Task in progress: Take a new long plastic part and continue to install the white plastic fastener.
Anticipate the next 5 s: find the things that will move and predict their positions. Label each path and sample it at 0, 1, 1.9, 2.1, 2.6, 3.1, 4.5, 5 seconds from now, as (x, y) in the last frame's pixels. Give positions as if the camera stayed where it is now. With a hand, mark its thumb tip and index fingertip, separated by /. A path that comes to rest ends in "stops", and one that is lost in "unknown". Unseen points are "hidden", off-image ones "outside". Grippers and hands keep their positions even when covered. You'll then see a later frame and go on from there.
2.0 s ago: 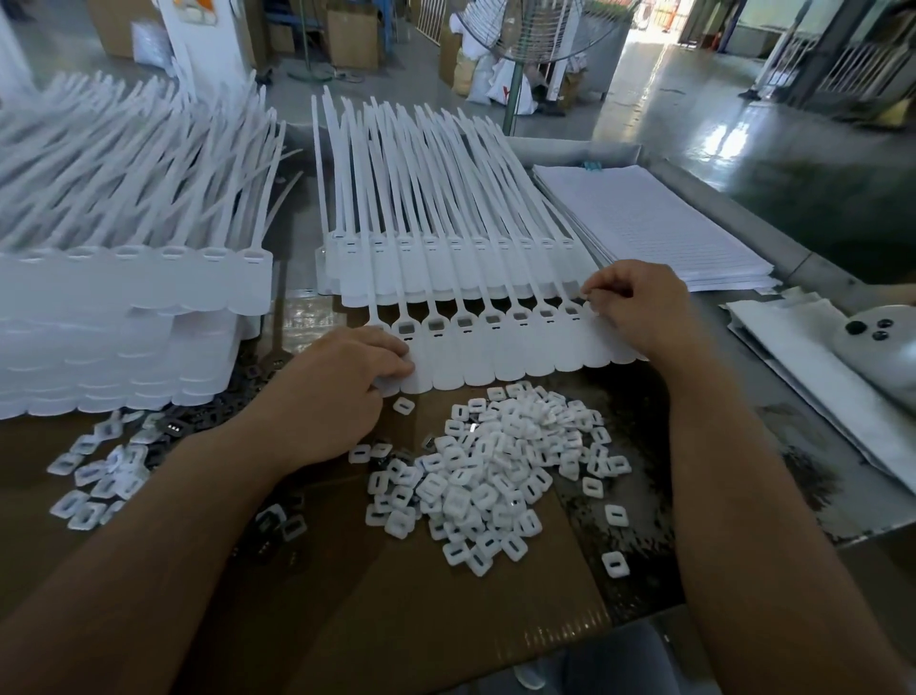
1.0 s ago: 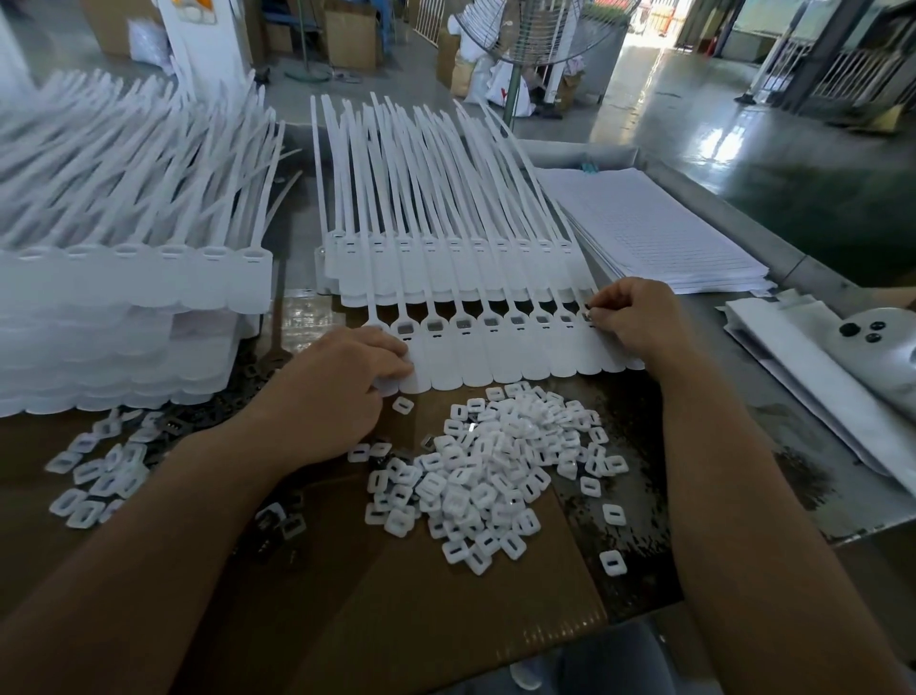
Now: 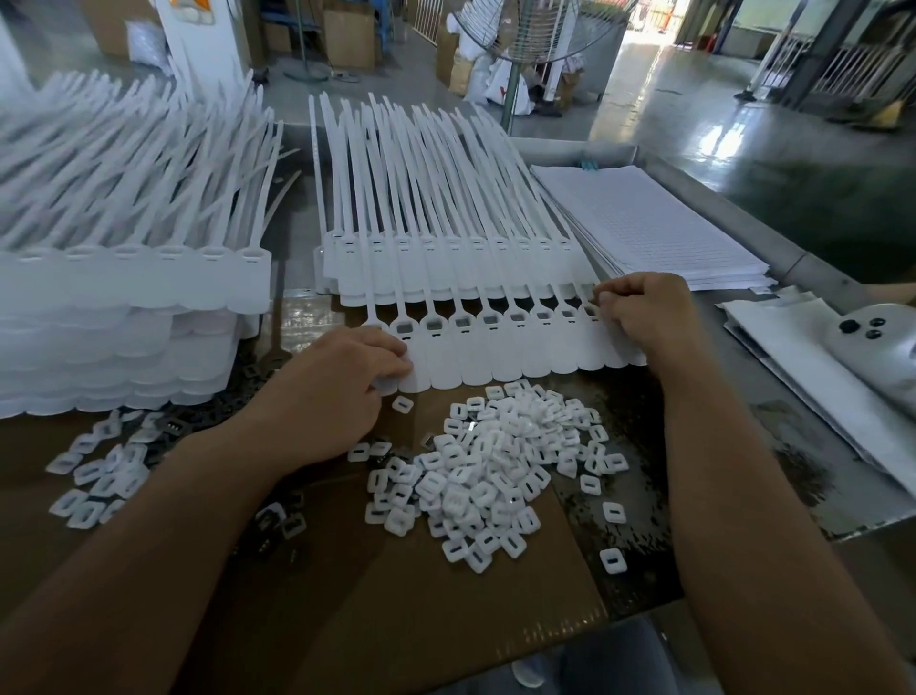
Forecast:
small dark metal clip: hidden hidden hidden hidden (417, 417) (424, 437) (619, 307) (610, 309)
right hand: (600, 292)/(587, 287) (429, 442)/(409, 432) (423, 437)/(404, 430) (427, 431)/(409, 433) (408, 411)/(403, 412) (421, 436)/(403, 424) (620, 303)/(612, 304) (609, 309)/(605, 301)

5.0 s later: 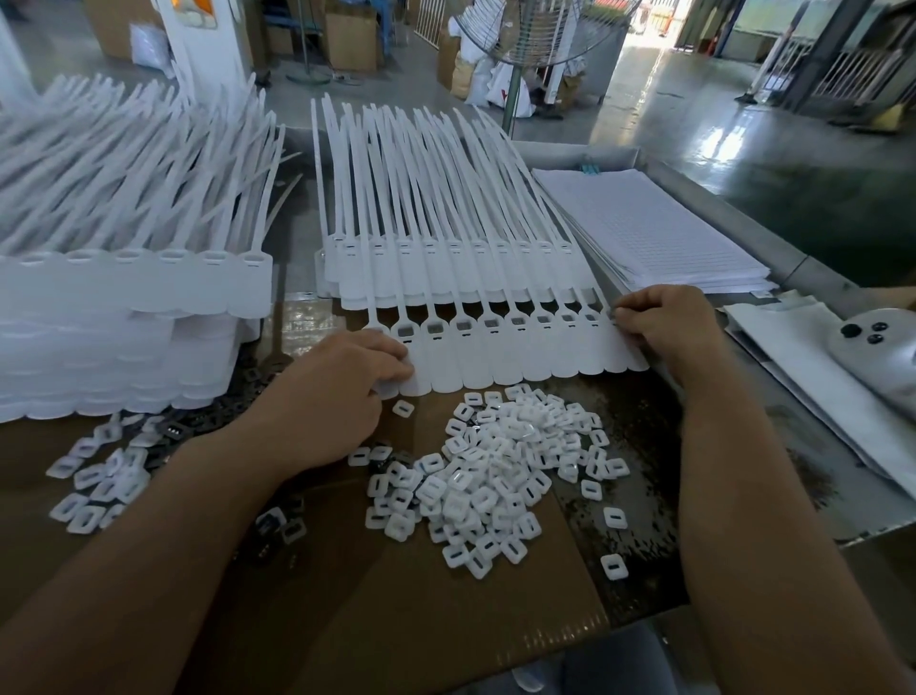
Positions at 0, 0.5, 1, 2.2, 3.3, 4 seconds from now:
white square plastic fastener: (404, 408) (404, 408) (404, 408) (409, 388) (373, 333) (380, 334)
left hand: (374, 367)/(424, 344) (375, 363)/(424, 341) (383, 362)/(425, 340) (376, 375)/(420, 366) (377, 380)/(410, 375) (378, 380)/(412, 372)
right hand: (610, 313)/(606, 305) (606, 318)/(600, 306) (613, 314)/(604, 303) (415, 380)/(402, 375) (381, 325)/(369, 326) (381, 319)/(374, 308)

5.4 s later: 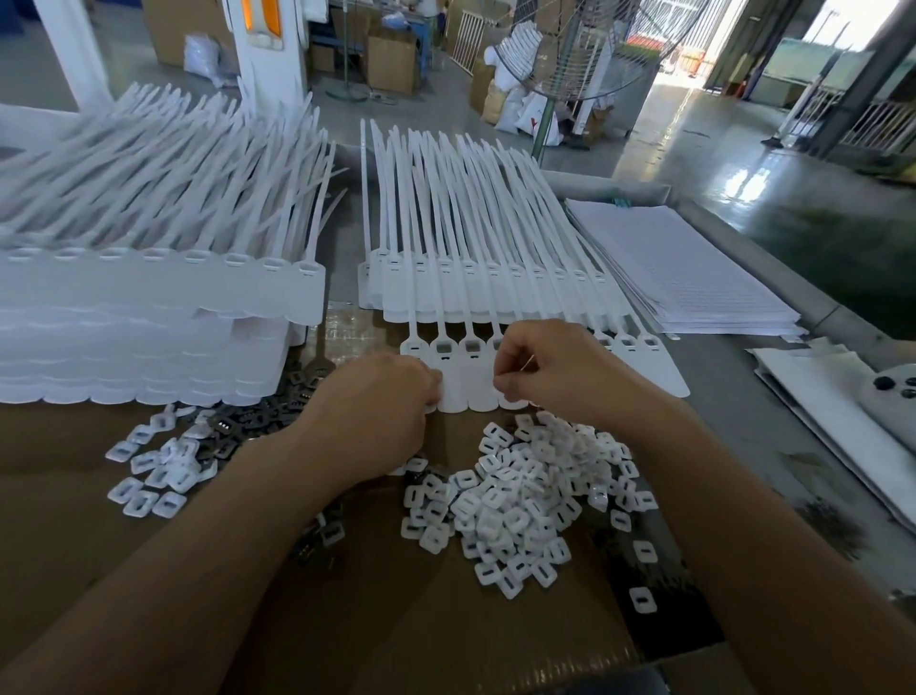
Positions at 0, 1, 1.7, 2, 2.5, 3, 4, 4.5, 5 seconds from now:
white square plastic fastener: (504, 394) (439, 350) stops
white square plastic fastener: hidden hidden hidden hidden hidden (500, 435) (473, 334) (471, 347) (469, 347)
right hand: (489, 374)/(492, 377) (441, 343)/(430, 341) (443, 345)/(449, 335) (439, 340)/(440, 333) (511, 412)/(503, 408) (483, 431)/(483, 426) (480, 332)/(465, 326) (473, 338)/(460, 335) (473, 337)/(459, 331)

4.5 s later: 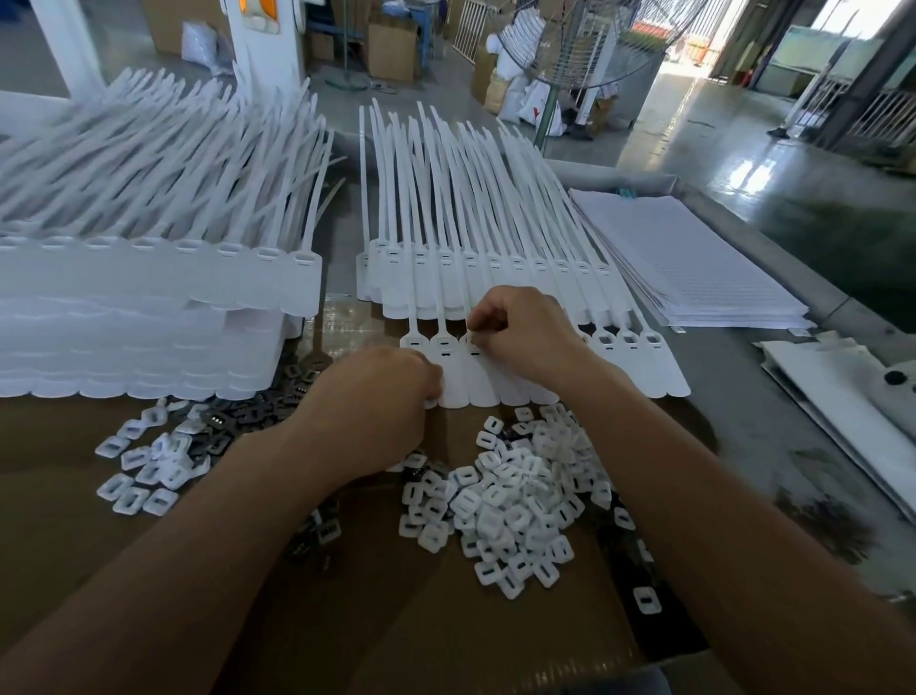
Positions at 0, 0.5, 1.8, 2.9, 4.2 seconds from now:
white square plastic fastener: (492, 426) (492, 426) (488, 423) (496, 344) (501, 336)
right hand: (474, 331)/(460, 328) (473, 329)/(460, 324) (474, 420)/(480, 413) (504, 331)/(489, 332) (508, 405)/(507, 403)

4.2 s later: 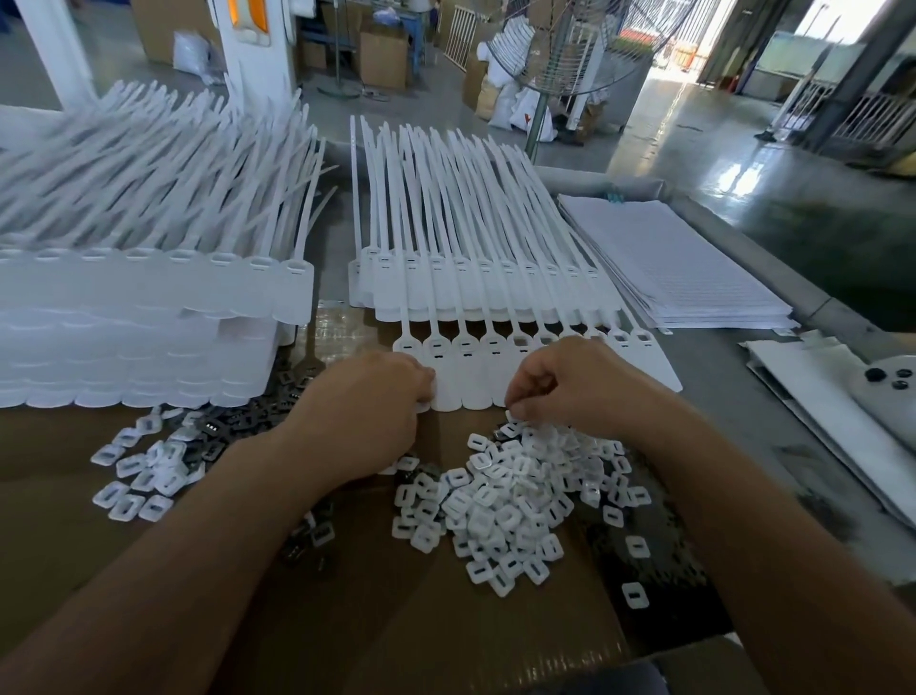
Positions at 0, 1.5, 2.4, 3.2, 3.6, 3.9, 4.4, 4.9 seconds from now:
white square plastic fastener: (512, 414) (517, 345) (516, 345) (517, 341) (517, 339) (517, 339) (516, 338) (513, 346)
white square plastic fastener: hidden hidden hidden hidden (468, 446) (511, 371) (550, 332) (539, 345)
right hand: (499, 409)/(498, 407) (520, 334)/(517, 335) (526, 339)/(519, 342) (485, 374)/(480, 375) (448, 428)/(468, 425) (499, 360)/(510, 359) (553, 324)/(549, 323) (543, 339)/(536, 337)

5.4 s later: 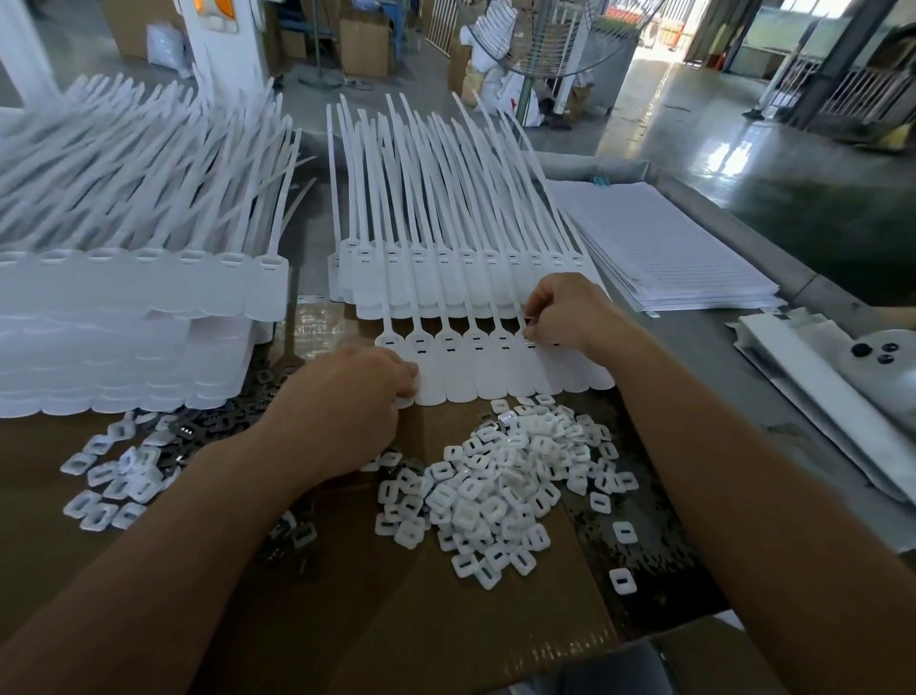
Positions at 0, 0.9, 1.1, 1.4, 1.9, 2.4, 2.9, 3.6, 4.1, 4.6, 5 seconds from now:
white square plastic fastener: (544, 400) (544, 400) (541, 397) (552, 368) (553, 325) stops
white square plastic fastener: hidden hidden hidden hidden hidden hidden hidden hidden (561, 408) (581, 325) (575, 326)
right hand: (520, 329)/(522, 313) (539, 404)/(532, 396) (538, 396)/(532, 395) (547, 358)/(543, 364) (559, 310)/(547, 315) (554, 318)/(541, 323) (540, 325)/(535, 313) (553, 376)/(552, 373) (547, 398)/(558, 406) (588, 328)/(576, 326) (572, 321)/(566, 320)

